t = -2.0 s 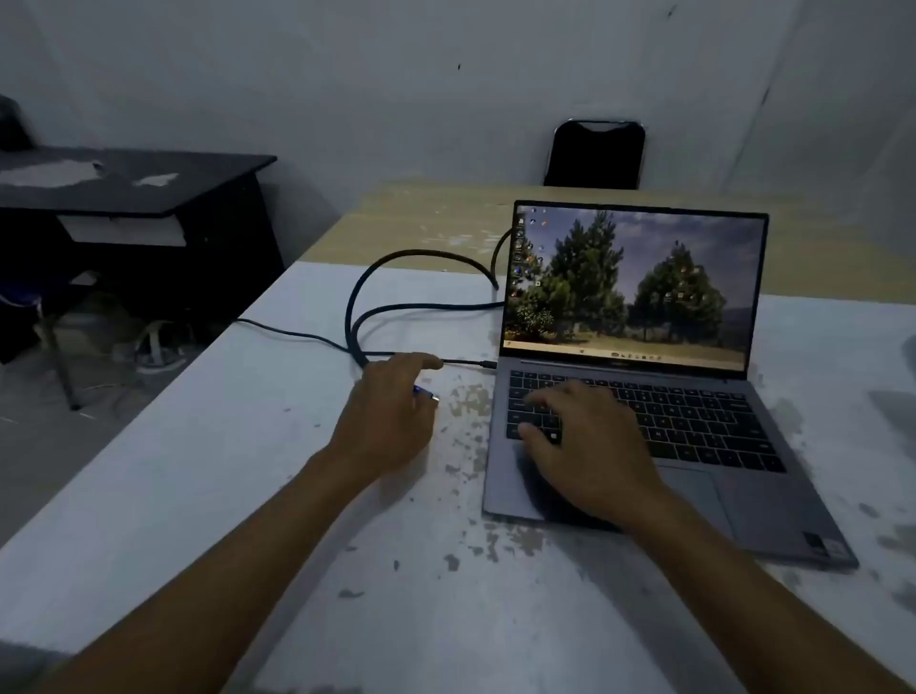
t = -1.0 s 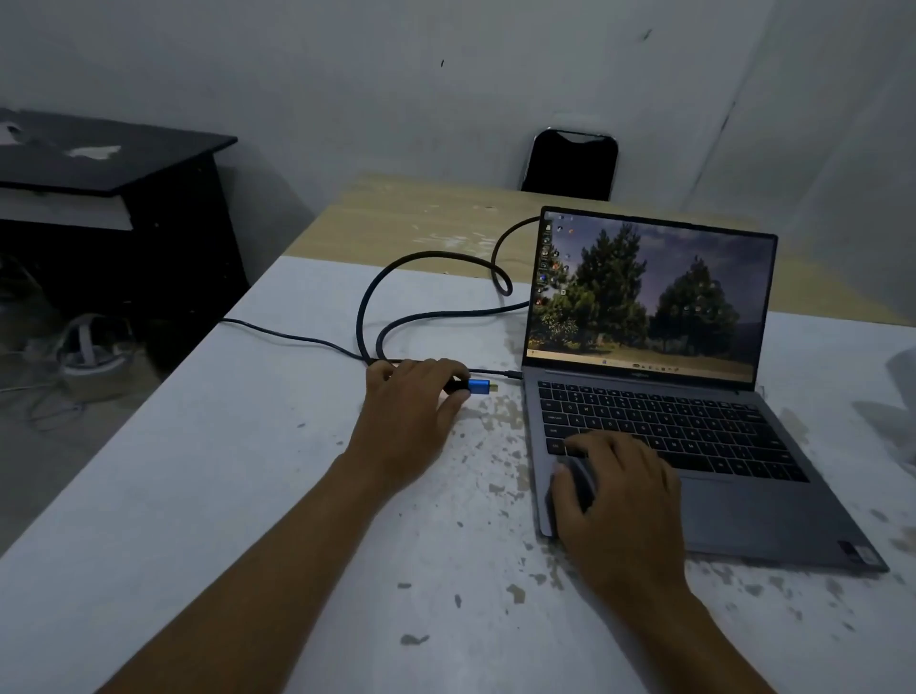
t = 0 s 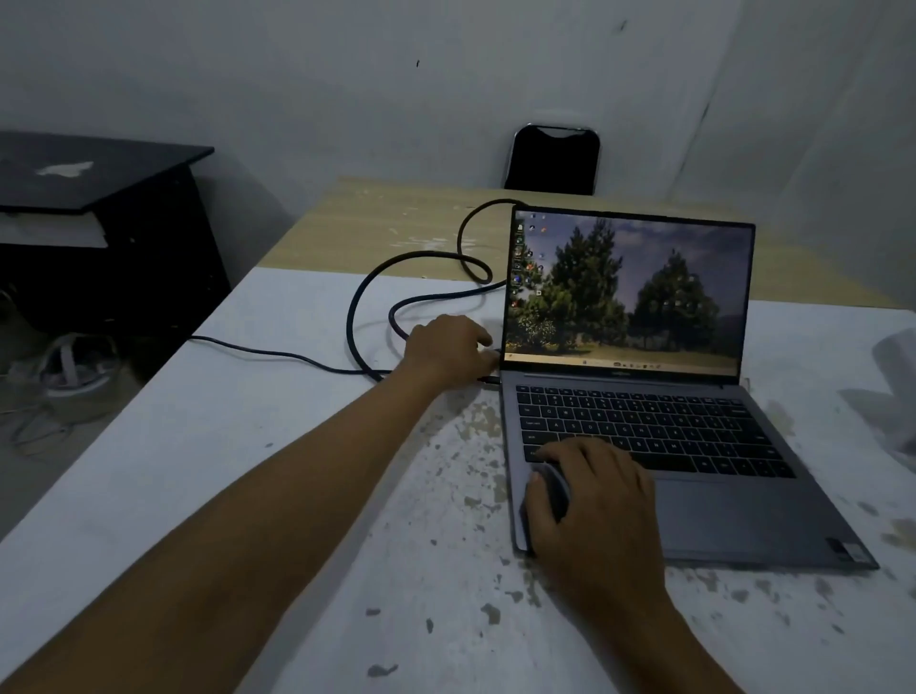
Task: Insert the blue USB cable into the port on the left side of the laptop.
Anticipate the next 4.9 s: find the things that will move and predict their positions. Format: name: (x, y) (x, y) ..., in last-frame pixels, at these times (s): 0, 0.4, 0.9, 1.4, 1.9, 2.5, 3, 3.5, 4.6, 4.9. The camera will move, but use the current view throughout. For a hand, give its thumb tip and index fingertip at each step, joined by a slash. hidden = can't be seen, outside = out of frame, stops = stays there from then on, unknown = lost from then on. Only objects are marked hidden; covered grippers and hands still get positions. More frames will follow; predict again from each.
thick black cable with blue plugs: (426, 255) (428, 255) (431, 263) (425, 276) (414, 275) (413, 280) (426, 279) (432, 279) (441, 276) (442, 278)
left hand: (499, 350)/(489, 339) (398, 409)/(412, 384) (438, 394)/(441, 389) (476, 398)/(461, 381) (463, 398)/(445, 391) (472, 403)/(478, 383) (483, 406)/(486, 388) (488, 408)/(490, 386) stops
right hand: (537, 483)/(536, 464) (539, 484)/(538, 464) (540, 484)/(540, 465) (536, 481)/(538, 456) (532, 479)/(539, 456) (536, 481)/(543, 459) (534, 482)/(541, 457) (532, 482)/(539, 460) (519, 484)/(518, 439) (518, 482)/(517, 439)

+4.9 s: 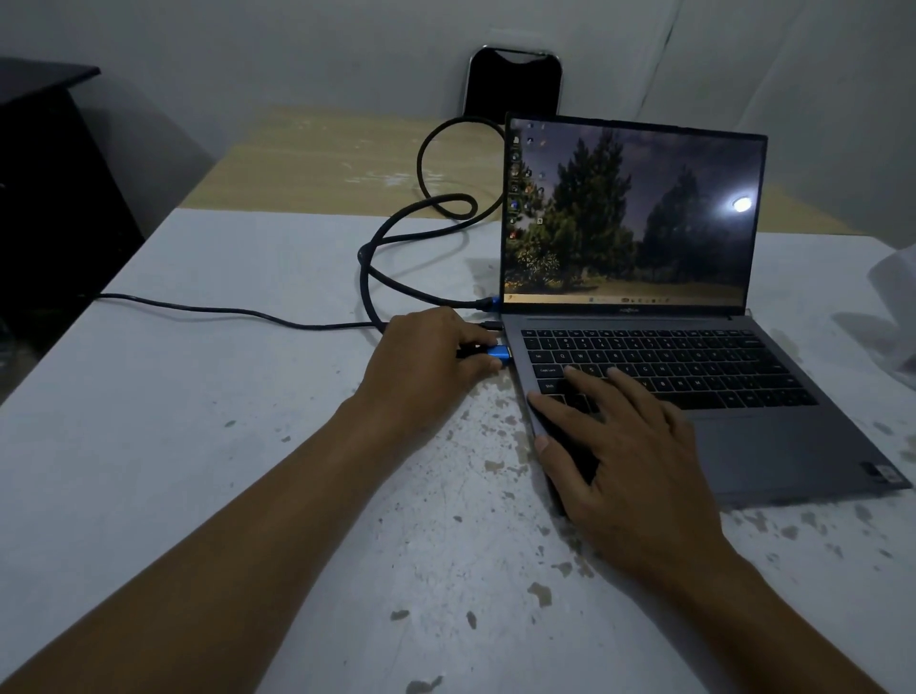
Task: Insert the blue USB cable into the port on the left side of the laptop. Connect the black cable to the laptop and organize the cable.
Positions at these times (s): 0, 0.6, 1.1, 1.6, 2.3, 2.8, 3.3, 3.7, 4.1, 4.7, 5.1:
thick black cable with blue plugs: (432, 200) (435, 196) (431, 196) (428, 199) (443, 196) (446, 196) (456, 191) (453, 181) (461, 172) (473, 170) (495, 101)
left hand: (501, 352)/(497, 325) (498, 351)/(499, 323) (502, 350)/(502, 323) (501, 351)/(501, 322) (502, 352)/(500, 328) (503, 356)/(495, 329) (455, 295)/(452, 275) (435, 218)/(425, 237) (456, 79)/(465, 98) (572, 27)/(563, 43) (465, 116)/(439, 130)
right hand: (549, 438)/(536, 389) (550, 435)/(534, 388) (550, 439)/(535, 391) (550, 439)/(532, 391) (555, 440)/(536, 391) (552, 445)/(535, 395) (554, 441)/(544, 402) (552, 420)/(547, 402) (596, 348)/(566, 350) outside/(580, 25) outside

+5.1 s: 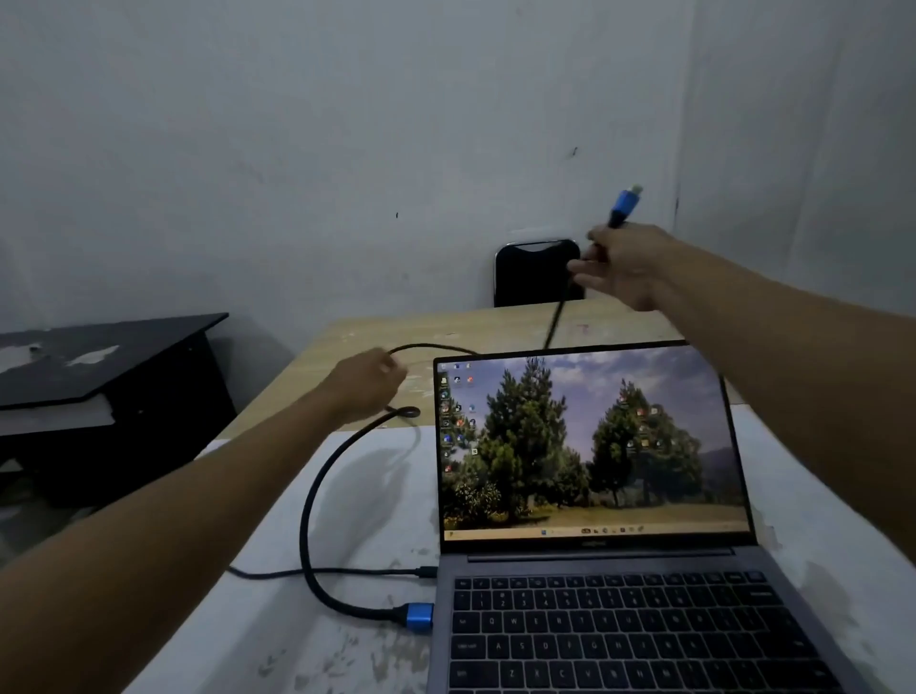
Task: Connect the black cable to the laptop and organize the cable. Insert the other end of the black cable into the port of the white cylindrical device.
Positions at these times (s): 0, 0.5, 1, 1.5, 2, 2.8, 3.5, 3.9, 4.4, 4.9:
thick black cable with blue plugs: (429, 346) (417, 415) (826, 534) (872, 518) outside outside outside outside outside outside
left hand: (407, 360)/(396, 367) (390, 411)/(391, 437) (403, 418)/(426, 399) outside outside outside outside outside outside outside
right hand: (596, 232)/(590, 237) (886, 279)/(868, 288) outside outside outside outside outside outside outside outside

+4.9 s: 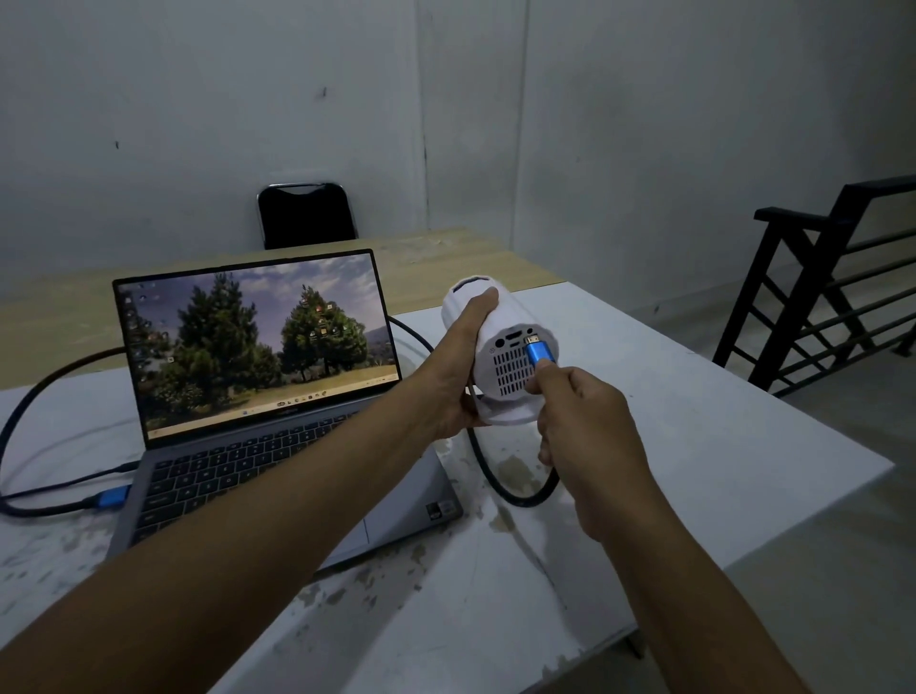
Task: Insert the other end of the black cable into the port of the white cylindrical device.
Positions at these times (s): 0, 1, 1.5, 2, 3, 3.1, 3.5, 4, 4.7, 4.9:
white cylindrical projector: (501, 342) (494, 349) (497, 339) (494, 339) (501, 334) (504, 333) (507, 332) (502, 323) (505, 342) (504, 346)
left hand: (496, 294)/(517, 351) (480, 295)/(507, 350) (492, 292)/(517, 352) (490, 292)/(514, 348) (495, 288)/(522, 347) (500, 288)/(524, 348) (507, 293)/(521, 347) (517, 287)/(500, 329) (524, 316)/(511, 351) (527, 325)/(511, 357)
right hand: (544, 360)/(527, 382) (568, 360)/(556, 371) (529, 364)/(509, 382) (551, 360)/(524, 370) (561, 355)/(509, 390) (556, 357)/(503, 396) (553, 359)/(506, 405) (552, 366)/(515, 414) (551, 373)/(512, 422) (554, 377)/(516, 432)

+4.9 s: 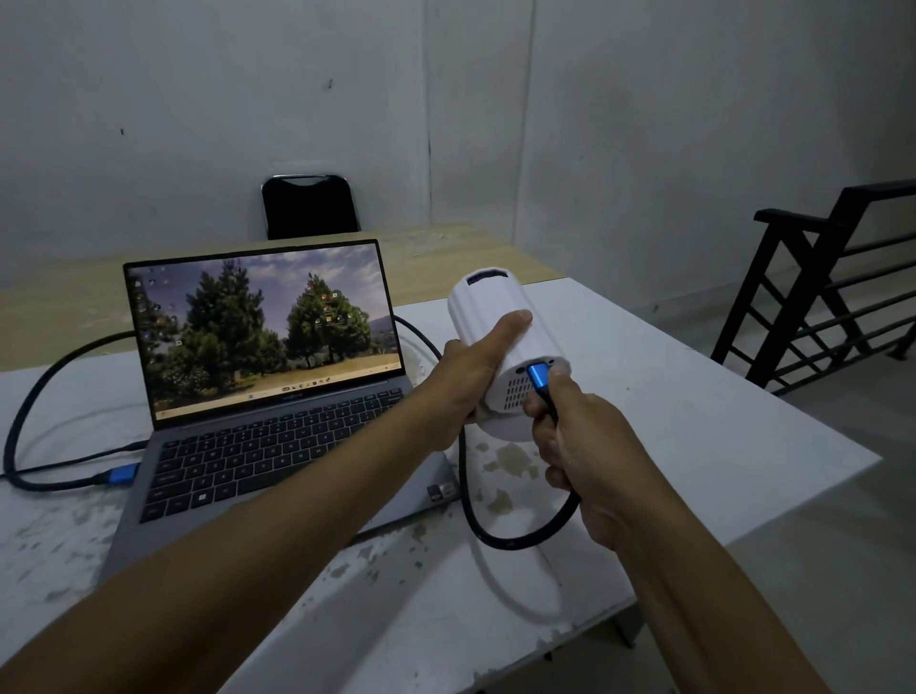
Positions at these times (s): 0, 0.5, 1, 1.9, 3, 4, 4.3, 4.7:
white cylindrical projector: (505, 338) (494, 338) (496, 349) (521, 339) (531, 319) stops
left hand: (529, 314)/(512, 346) (511, 307)/(507, 351) (513, 324)/(508, 366) (533, 332)/(521, 353) (548, 383)/(525, 360) (454, 407)/(435, 404) (452, 391)/(440, 400) (458, 382)/(446, 386)
right hand: (554, 363)/(516, 415) (537, 373)/(520, 403) (529, 383)/(525, 394) (510, 376)/(547, 353) (522, 350)/(555, 331) (578, 385)/(579, 379) (588, 376)/(576, 368) (579, 368)/(566, 370)

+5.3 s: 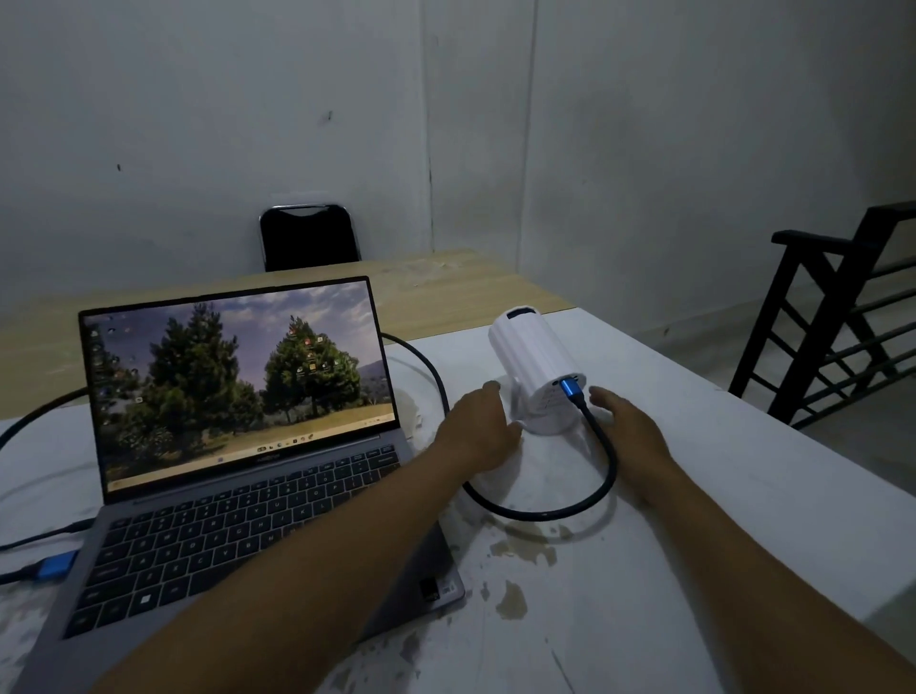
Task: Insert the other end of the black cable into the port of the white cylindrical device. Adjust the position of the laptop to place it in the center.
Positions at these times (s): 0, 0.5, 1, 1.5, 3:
open gray laptop: (262, 467) (262, 467) (262, 467) (260, 466) (241, 476)
left hand: (521, 419)/(499, 387) (499, 404)/(502, 406) (251, 496)/(246, 458) (28, 620)/(52, 620) (29, 564)/(71, 542)
right hand: (588, 412)/(589, 395) (557, 407)/(555, 404) (656, 403)/(646, 397) (371, 541)/(420, 494) outside/(335, 521)

